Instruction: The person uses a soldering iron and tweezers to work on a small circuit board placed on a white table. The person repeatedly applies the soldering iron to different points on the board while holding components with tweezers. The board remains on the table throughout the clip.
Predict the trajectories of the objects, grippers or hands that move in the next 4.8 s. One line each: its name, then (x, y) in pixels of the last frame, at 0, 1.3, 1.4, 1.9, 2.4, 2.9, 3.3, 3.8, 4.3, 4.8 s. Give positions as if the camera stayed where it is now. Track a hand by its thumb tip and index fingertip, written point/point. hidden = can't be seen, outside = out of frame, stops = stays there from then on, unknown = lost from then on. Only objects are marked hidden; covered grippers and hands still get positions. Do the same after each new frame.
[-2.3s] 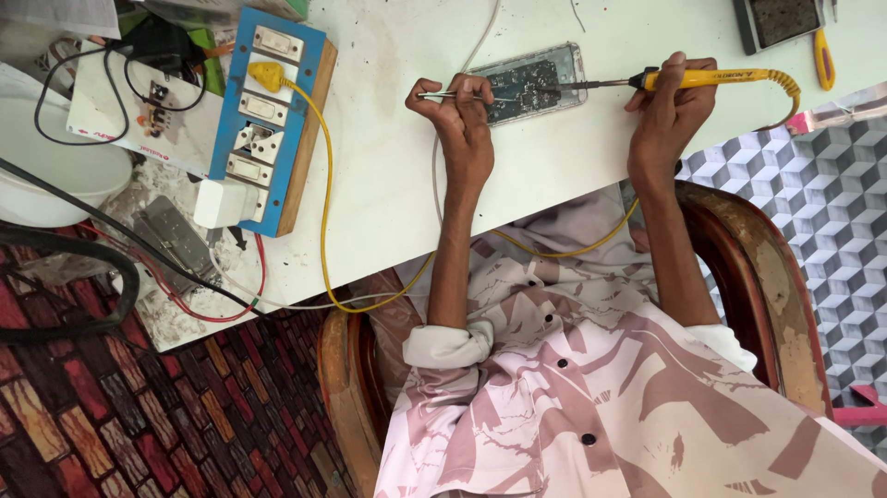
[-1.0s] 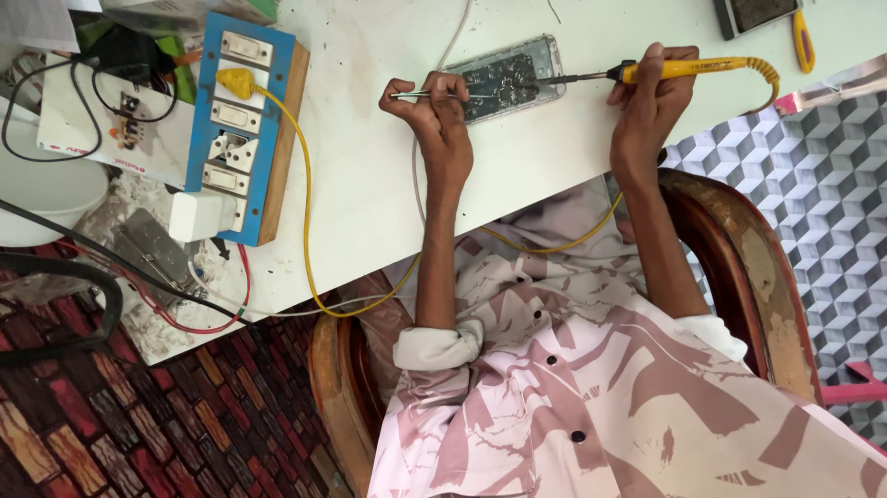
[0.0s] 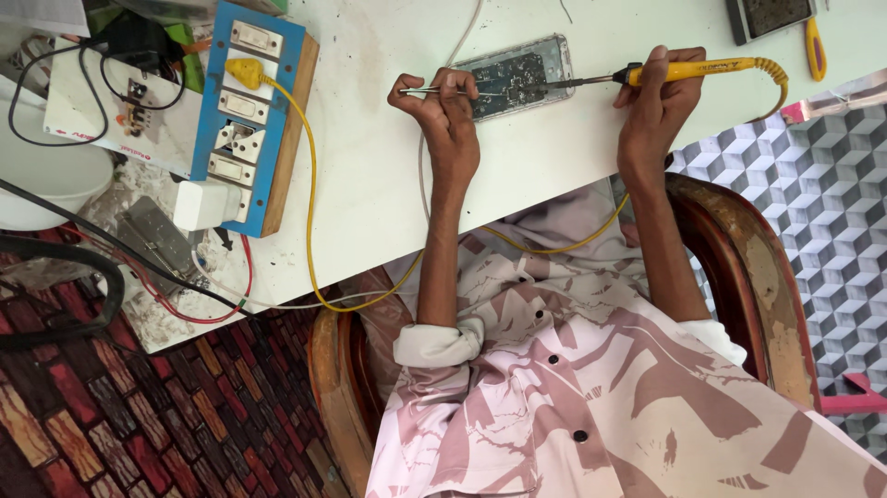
right hand: (663, 50)/(657, 68) (663, 47)/(662, 70) (663, 46)/(658, 69) (659, 42)/(653, 64) (671, 48)/(665, 68) (667, 49)/(663, 69) (664, 47)/(660, 69) (662, 51)/(658, 69) (654, 53)/(649, 69) (646, 59)/(643, 72)

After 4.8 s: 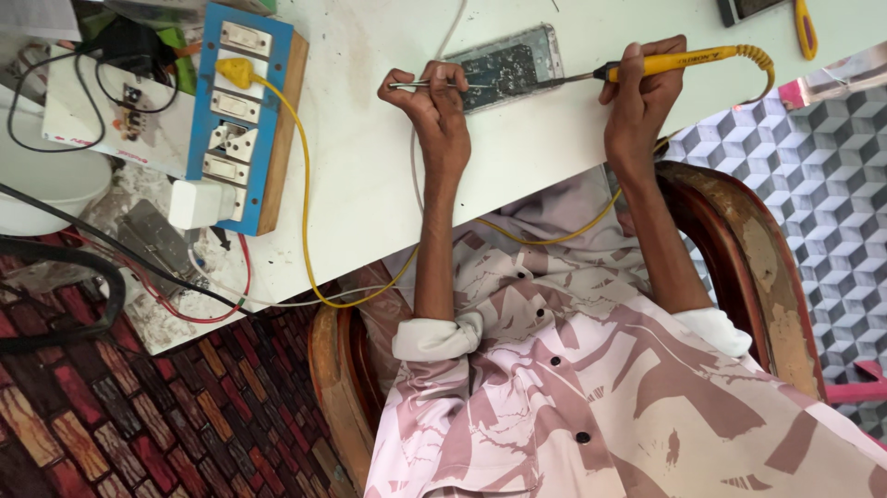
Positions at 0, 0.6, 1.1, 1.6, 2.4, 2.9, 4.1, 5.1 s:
yellow soldering iron: (653, 64) (660, 63) (663, 62) (683, 51) (750, 58) (712, 60) (662, 72) (668, 80)
right hand: (635, 47)/(632, 60) (647, 41)/(643, 59) (652, 39)/(648, 56) (684, 38)/(666, 43) (725, 27)/(735, 50) (720, 33)/(680, 53) (649, 44)/(636, 71) (657, 49)/(644, 75)

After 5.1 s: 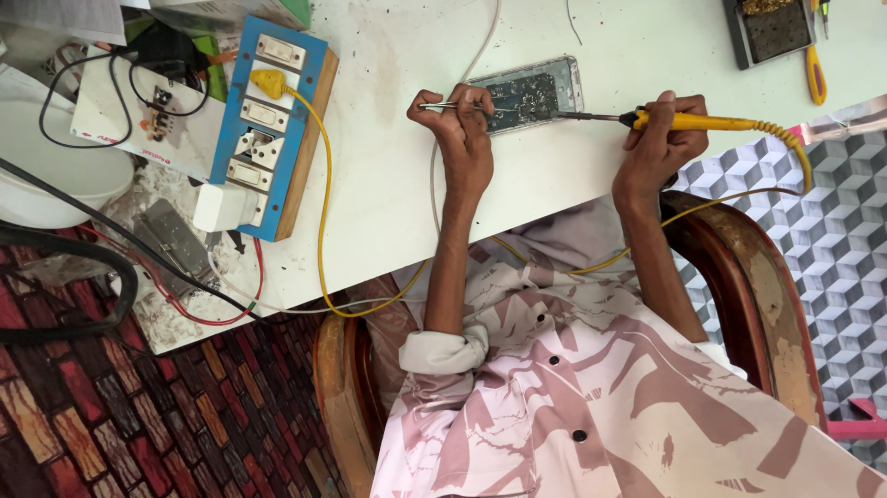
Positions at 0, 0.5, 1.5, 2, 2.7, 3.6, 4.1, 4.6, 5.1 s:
metal tweezers: (464, 108) (462, 108) (457, 109) (459, 111) (460, 110) (455, 114) (452, 114) (458, 88) (460, 90)
left hand: (465, 93)/(452, 102) (462, 93)/(449, 105) (456, 92)/(445, 98) (454, 94)/(445, 101) (456, 93)/(446, 98) (450, 97)/(442, 103) (447, 96)/(437, 97) (456, 73)/(448, 67) (456, 77)/(450, 71)

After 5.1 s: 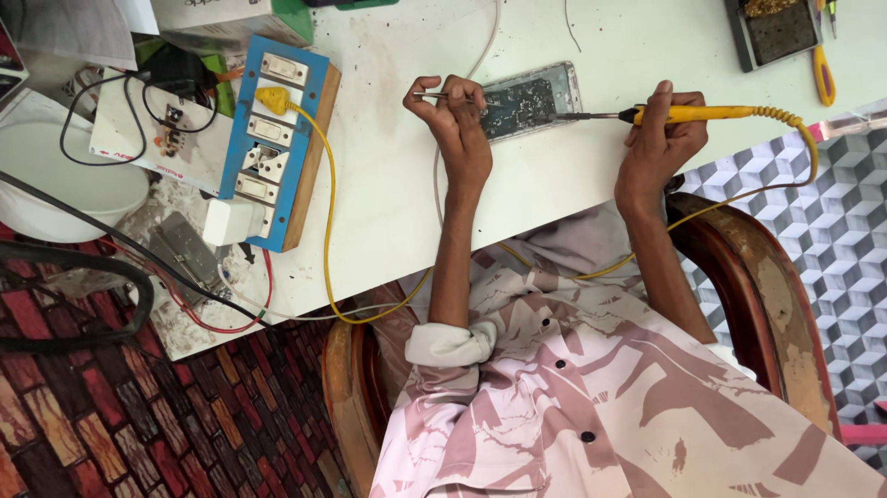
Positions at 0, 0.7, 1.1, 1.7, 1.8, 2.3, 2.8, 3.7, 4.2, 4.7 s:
metal tweezers: (456, 98) (446, 103) (444, 104) (442, 106) (436, 112) (426, 121) (420, 111) (453, 120) stops
left hand: (451, 85)/(446, 80) (445, 94)/(422, 82) (444, 96)/(426, 88) (444, 96)/(410, 90) (445, 101)/(410, 98) (450, 128)/(405, 114) (415, 103)/(415, 87) (450, 113)/(458, 112) stops

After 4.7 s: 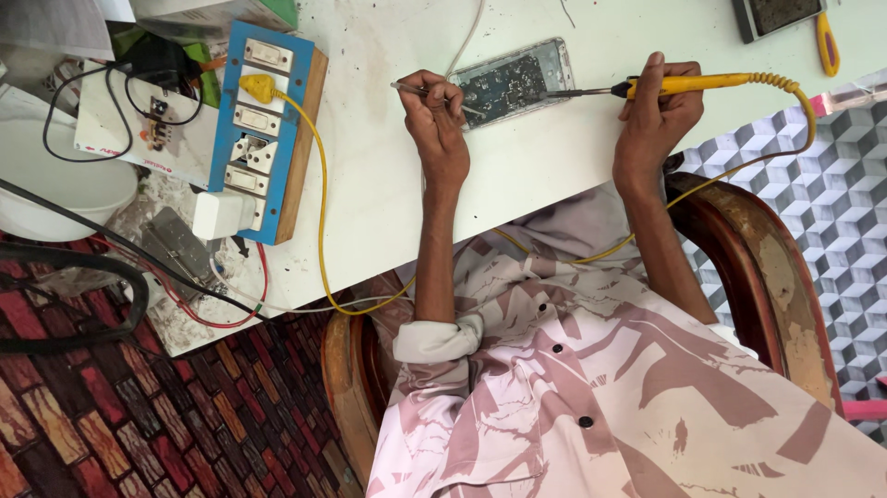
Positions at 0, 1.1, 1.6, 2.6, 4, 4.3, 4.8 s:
metal tweezers: (437, 98) (437, 101) (437, 104) (448, 105) (436, 101) (457, 73) (462, 71)
left hand: (432, 86)/(443, 84) (438, 88)/(415, 75) (436, 92)/(414, 72) (466, 101)/(426, 77) (422, 86)/(416, 71) (447, 65)/(447, 42) (458, 63)/(461, 39)

